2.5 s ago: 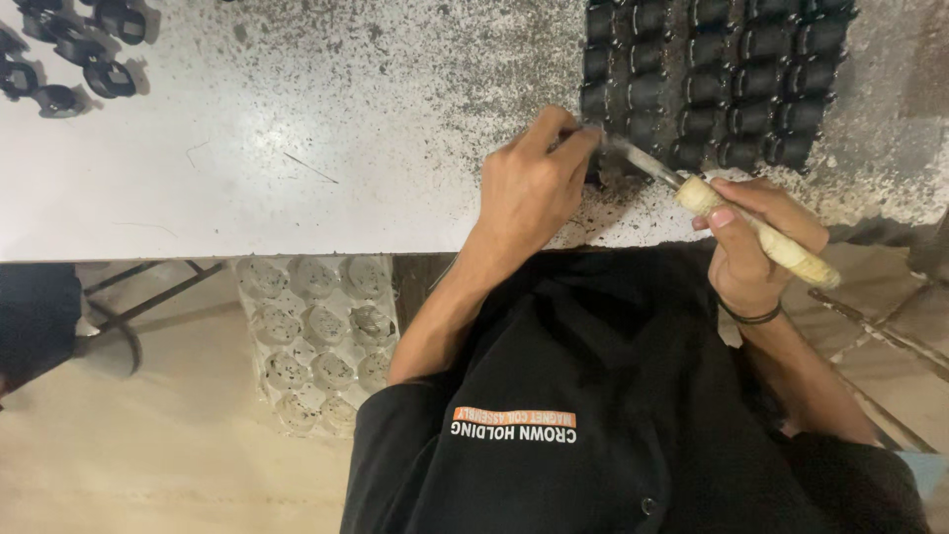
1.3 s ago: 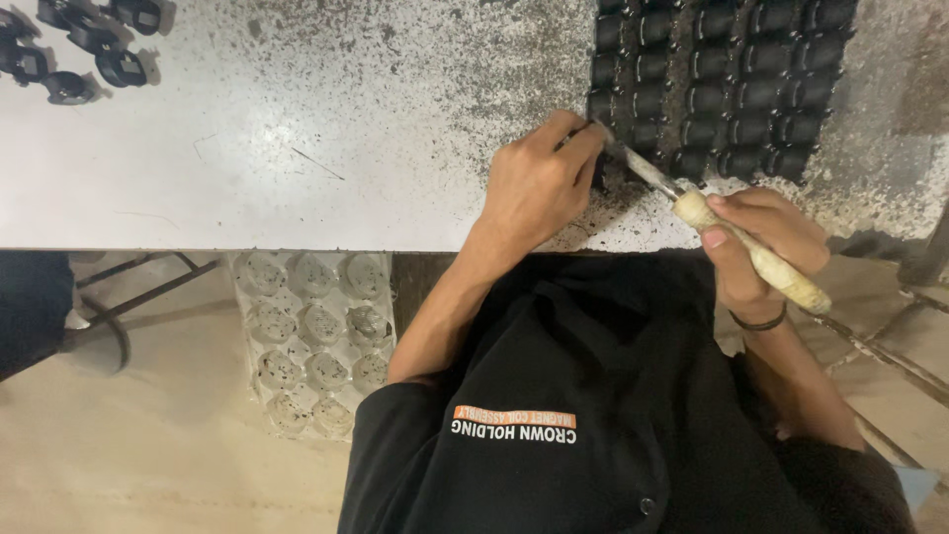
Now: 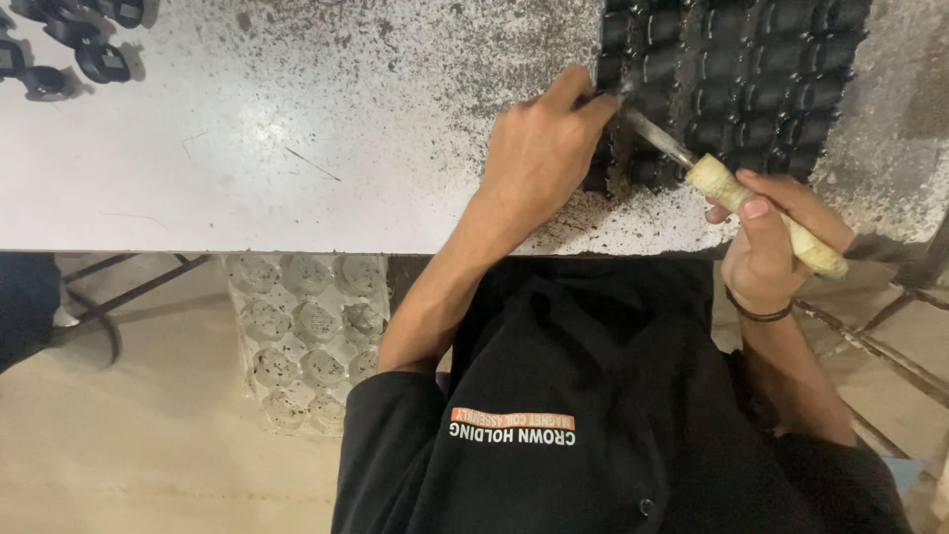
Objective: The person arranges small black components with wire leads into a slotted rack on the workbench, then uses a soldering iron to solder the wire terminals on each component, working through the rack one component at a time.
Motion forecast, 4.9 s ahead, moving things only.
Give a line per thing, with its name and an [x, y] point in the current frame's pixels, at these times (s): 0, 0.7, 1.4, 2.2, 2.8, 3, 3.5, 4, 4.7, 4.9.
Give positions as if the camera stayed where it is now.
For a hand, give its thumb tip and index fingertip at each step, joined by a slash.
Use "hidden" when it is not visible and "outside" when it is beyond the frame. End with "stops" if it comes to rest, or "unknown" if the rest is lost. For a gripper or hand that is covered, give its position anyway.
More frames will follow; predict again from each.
soldering iron with cream handle: [730, 191] [736, 191] [779, 178] [736, 160] [731, 165] [732, 165] [733, 160] [752, 124] [754, 114] [762, 115]
thin solder wire: [601, 93] [605, 95] [606, 89] [609, 55] [600, 58] [601, 56] [608, 40] outside [627, 7] [629, 14]
left hand: [589, 114]/[604, 102] [592, 114]/[604, 100] [592, 101]/[611, 87] [592, 82]/[613, 65] [605, 74]/[616, 65] [604, 72]/[615, 63] [606, 65]/[613, 59] outside [605, 37]/[620, 22] [613, 47]/[620, 32]
right hand: [752, 207]/[777, 188] [766, 207]/[778, 188] [817, 197]/[807, 175] [762, 174]/[758, 160] [755, 171]/[752, 154] [744, 174]/[739, 164] [748, 173]/[750, 153] [778, 135]/[771, 117] [792, 122]/[783, 105] [805, 128]/[805, 104]

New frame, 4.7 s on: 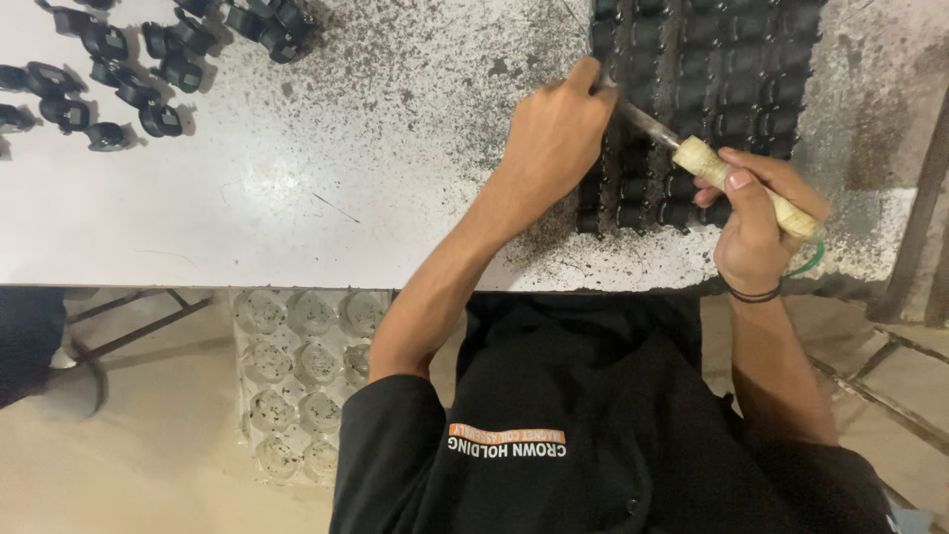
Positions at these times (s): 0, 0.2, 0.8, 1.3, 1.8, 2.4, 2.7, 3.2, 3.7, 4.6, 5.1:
soldering iron with cream handle: [713, 169] [720, 170] [715, 168] [728, 148] [710, 142] [722, 132] [714, 135] [724, 130] [717, 99] [714, 99] [726, 93]
thin solder wire: [602, 85] [604, 90] [593, 86] [593, 71] [594, 55] [600, 55] [600, 57] [598, 44] [599, 32] [600, 12] [600, 16]
left hand: [586, 108]/[597, 96] [593, 116]/[597, 104] [589, 106]/[598, 96] [582, 85]/[623, 53] [586, 74]/[598, 64] [593, 75]/[602, 67] [590, 69]/[603, 61] [596, 63]/[598, 60] outside [592, 33]/[594, 32] [593, 31]/[603, 27]
right hand: [745, 176]/[737, 162] [756, 181]/[754, 161] [744, 174]/[739, 158] [760, 162]/[764, 149] [730, 149]/[724, 131] [747, 132]/[732, 118] [733, 137]/[726, 123] [751, 129]/[745, 121] [735, 102]/[730, 83] [735, 100]/[727, 83] [750, 98]/[741, 79]

